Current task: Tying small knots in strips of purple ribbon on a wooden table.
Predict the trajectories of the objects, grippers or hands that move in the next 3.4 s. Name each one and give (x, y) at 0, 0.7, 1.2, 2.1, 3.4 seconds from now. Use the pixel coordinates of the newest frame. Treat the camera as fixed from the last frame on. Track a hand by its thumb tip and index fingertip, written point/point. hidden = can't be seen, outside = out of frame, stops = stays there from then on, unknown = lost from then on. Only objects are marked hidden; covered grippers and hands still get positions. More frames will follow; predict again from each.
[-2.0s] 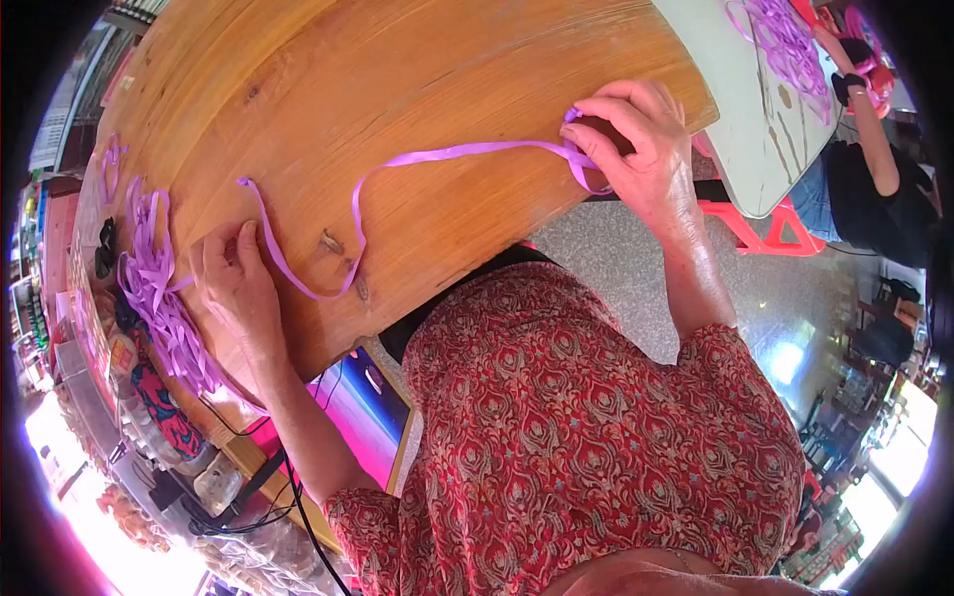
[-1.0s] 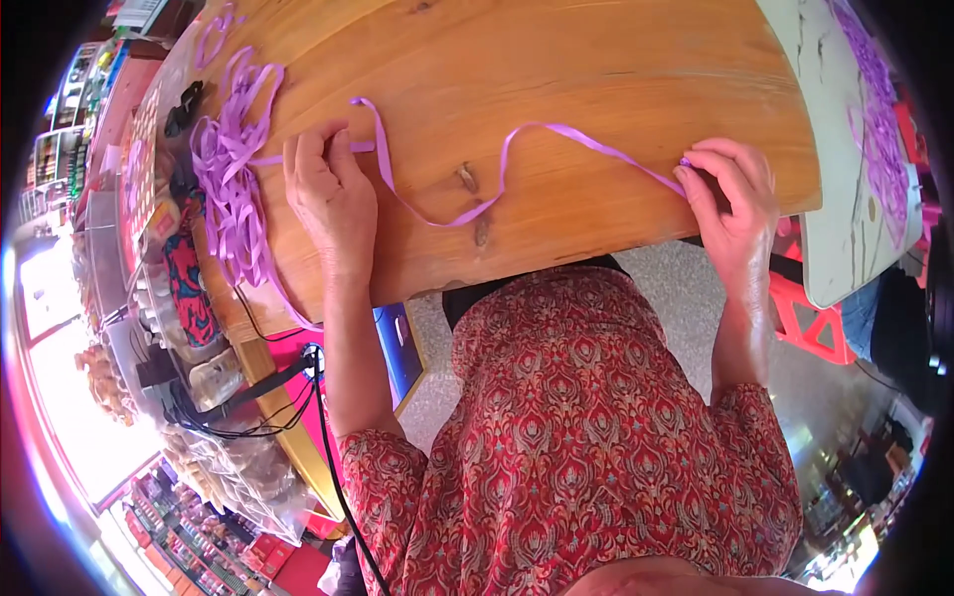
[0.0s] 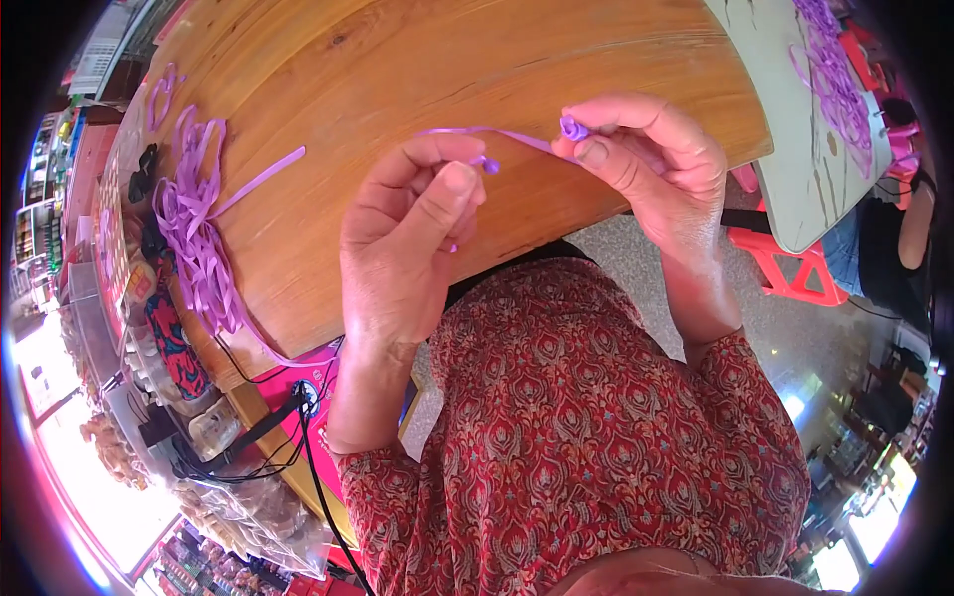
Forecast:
purple ribbon strip with clasp ends: (484, 131) (447, 140) (438, 150) (394, 177) (393, 187)
left hand: (457, 171)/(472, 143) (524, 213)/(509, 153) (569, 227)/(576, 185) (526, 244)/(541, 226) (255, 289)/(256, 253)
right hand: (587, 152)/(575, 111) (578, 188)/(566, 135) (570, 210)/(562, 132) (538, 255)/(505, 160) (675, 149)/(676, 133)

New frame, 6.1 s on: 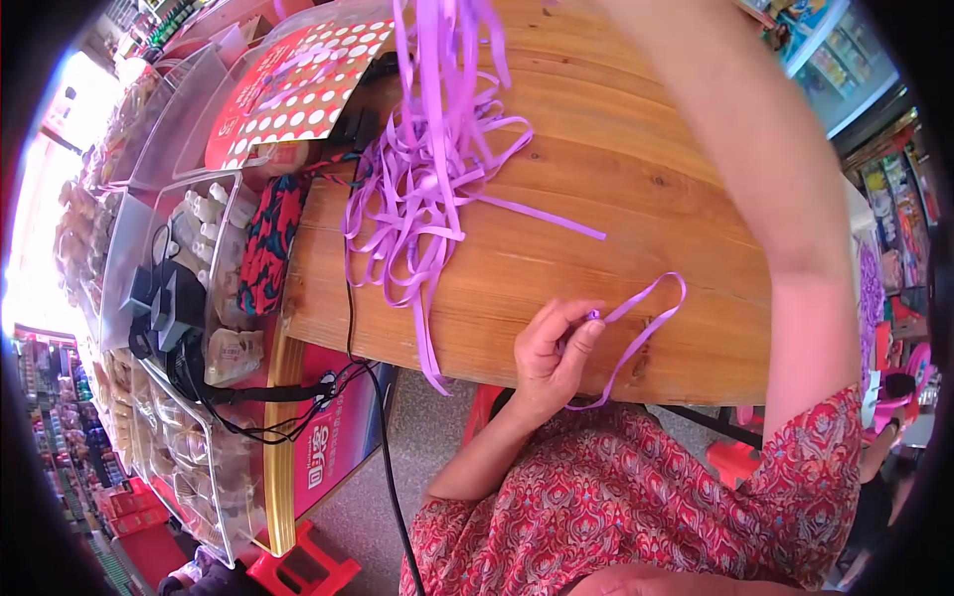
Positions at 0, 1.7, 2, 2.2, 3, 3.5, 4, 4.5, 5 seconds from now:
purple ribbon strip with clasp ends: (663, 313) (757, 321) (760, 314) (751, 321) (744, 339) (740, 339) (733, 341) stops
bunch of purple ribbon strips: (444, 74) (453, 172) stops
left hand: (594, 324)/(595, 308) (712, 273)/(721, 253) (726, 276)/(734, 257) (731, 292)/(736, 278) (736, 298)/(726, 303) (737, 307)/(732, 301) (731, 319)/(729, 307) (731, 313)/(733, 307) (730, 303)/(733, 299)
right hand: outside (765, 276)/(759, 258) (820, 284)/(822, 249) (772, 295)/(766, 269) (744, 312)/(761, 291) (740, 314)/(754, 299) (738, 324)/(749, 308) (731, 325)/(743, 300) (728, 322)/(739, 292)

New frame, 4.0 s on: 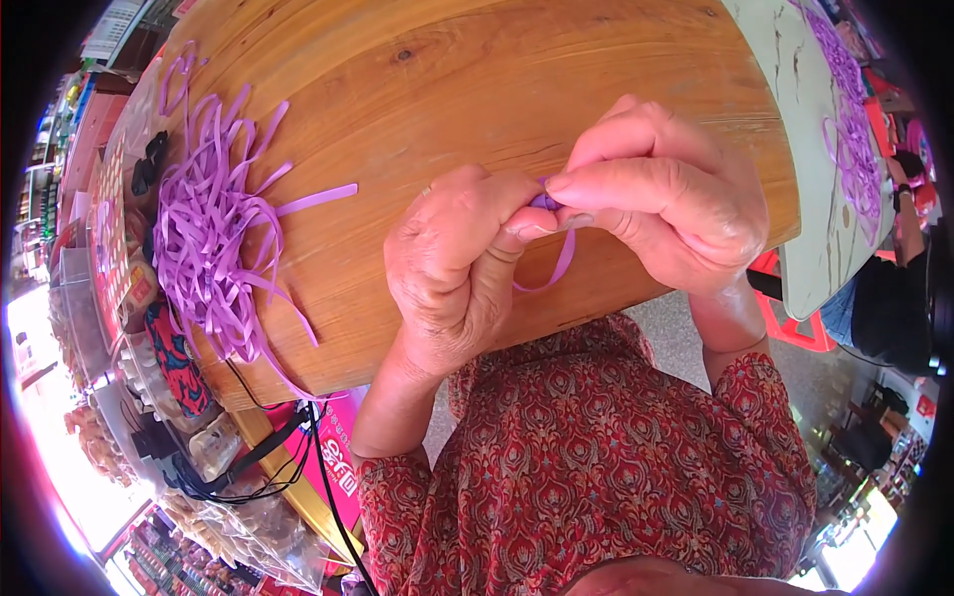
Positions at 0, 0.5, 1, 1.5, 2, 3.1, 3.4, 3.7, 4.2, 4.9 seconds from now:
purple ribbon strip with clasp ends: (566, 256) (567, 252) (569, 254) (567, 253) (559, 244) (566, 223) (566, 224) (564, 224) (558, 225) (557, 230)
left hand: (550, 213)/(540, 191) (542, 204)/(551, 185) (530, 188)/(548, 170) (545, 201)/(546, 188) (538, 203)/(535, 197) (502, 162)/(503, 147) (506, 167)/(500, 147) (512, 172)/(508, 152) (507, 166)/(501, 149) (512, 176)/(512, 152)
right hand: (572, 215)/(571, 183) (564, 219)/(558, 169) (563, 210)/(543, 157) (575, 219)/(567, 161) (600, 207)/(557, 158) (544, 152)/(515, 125) (545, 152)/(520, 127) (546, 159)/(520, 131) (548, 158)/(523, 125) (554, 165)/(527, 132)

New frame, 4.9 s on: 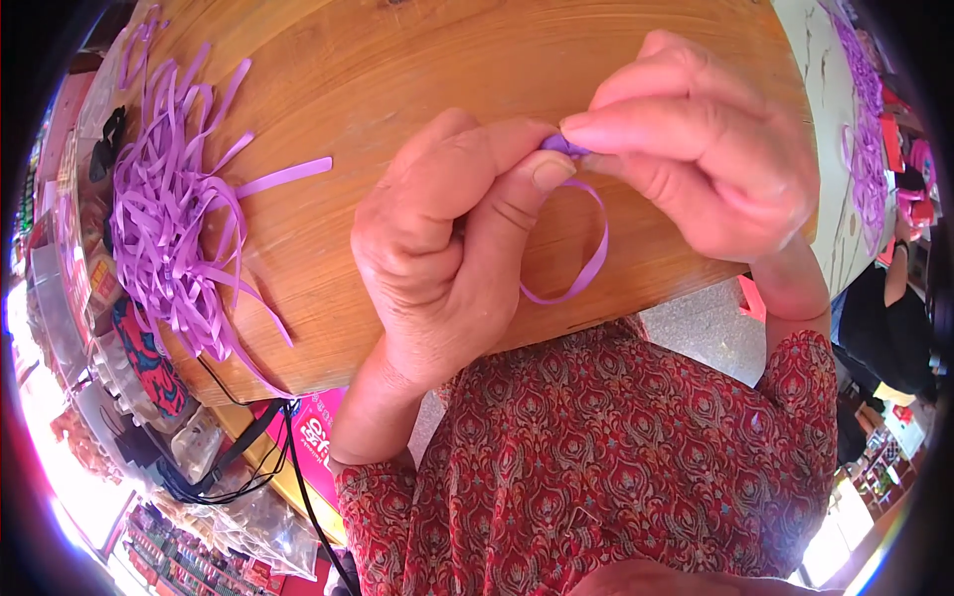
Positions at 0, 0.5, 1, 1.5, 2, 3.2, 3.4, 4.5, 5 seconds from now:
purple ribbon strip with clasp ends: (602, 246) (610, 258) (600, 270) (593, 277) (588, 191) (630, 243) (627, 242) (596, 241) (574, 166)
left hand: (545, 165)/(549, 134) (574, 191)/(576, 158) (609, 215)/(600, 195) (622, 241)/(610, 220) (600, 224)/(589, 214) (564, 150)/(569, 129) (571, 158)/(572, 134) (564, 158)/(569, 137) (575, 222)/(580, 183)
right hand: (602, 158)/(584, 116) (608, 186)/(591, 129) (621, 223)/(624, 162) (630, 260)/(645, 189) (622, 227)/(626, 230) (608, 165)/(605, 90) (614, 160)/(612, 99) (596, 180)/(586, 116) (605, 195)/(624, 210)

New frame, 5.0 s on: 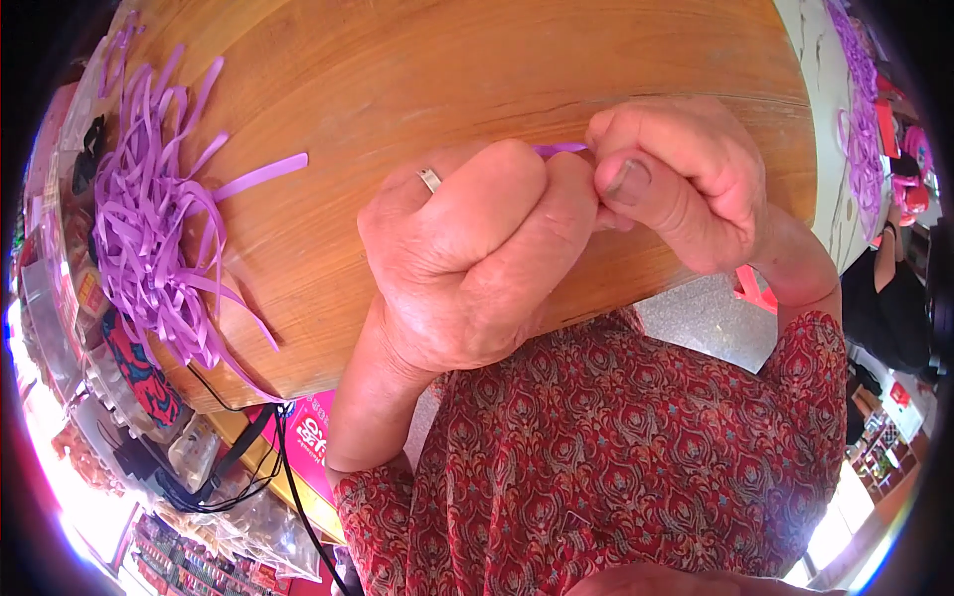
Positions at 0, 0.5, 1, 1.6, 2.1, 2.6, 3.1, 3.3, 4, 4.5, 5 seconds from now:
purple ribbon strip with clasp ends: (563, 149) (589, 247) (607, 170) (590, 158) (581, 155) (587, 152) (584, 150) (587, 156) (617, 208) (626, 232) (644, 185)
left hand: (566, 210)/(571, 168) (589, 165)/(579, 133) (549, 125)/(528, 109) (532, 119)/(516, 80) (535, 114)/(524, 75) (547, 122)/(545, 89) (534, 121)/(532, 99) (540, 122)/(546, 105) (573, 151)/(555, 128) (596, 178)/(565, 156) (690, 250)/(607, 179)
right hand: (599, 180)/(619, 196) (621, 86)/(605, 195) (605, 97)/(556, 82) (589, 107)/(571, 71) (594, 117)/(586, 97) (587, 121)/(589, 95) (590, 124)/(574, 66) (595, 135)/(575, 75) (584, 148)/(594, 139) (608, 181)/(614, 160) (702, 274)/(656, 209)

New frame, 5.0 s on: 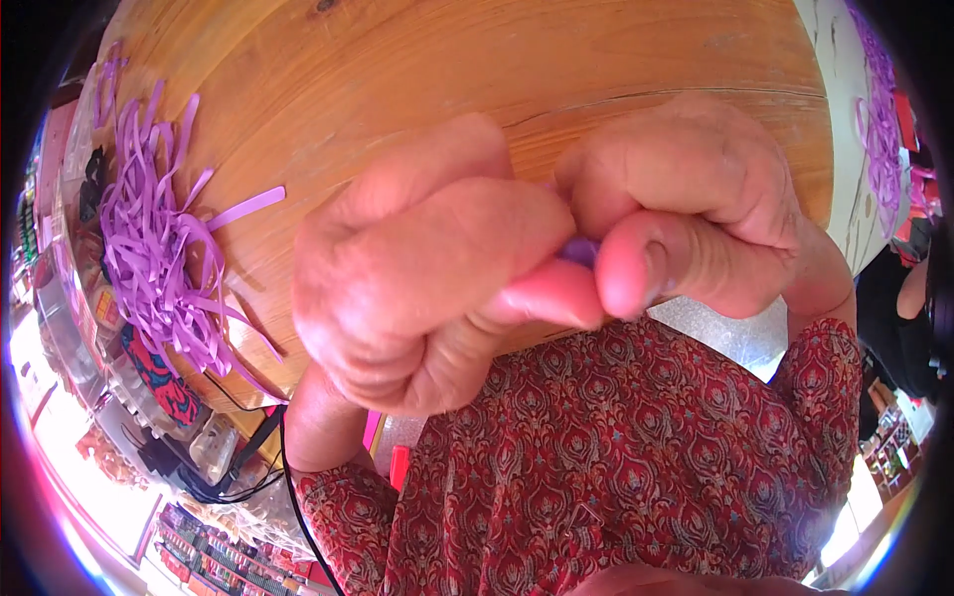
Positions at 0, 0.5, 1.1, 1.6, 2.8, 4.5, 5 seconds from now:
purple ribbon strip with clasp ends: (578, 252) (589, 253) (570, 237) (524, 197) (725, 165) hidden hidden
purple ribbon strip: hidden hidden hidden hidden hidden (114, 252) (84, 247)
left hand: (613, 342)/(547, 234) (567, 288)/(534, 216) (545, 201)/(533, 163) (501, 154)/(489, 122) (396, 100)/(410, 66) (598, 189)/(599, 159) (607, 181)/(618, 149)
right hand: (613, 379)/(607, 262) (603, 245)/(606, 304) (579, 64)/(556, 218) (555, 22)/(549, 111) unknown

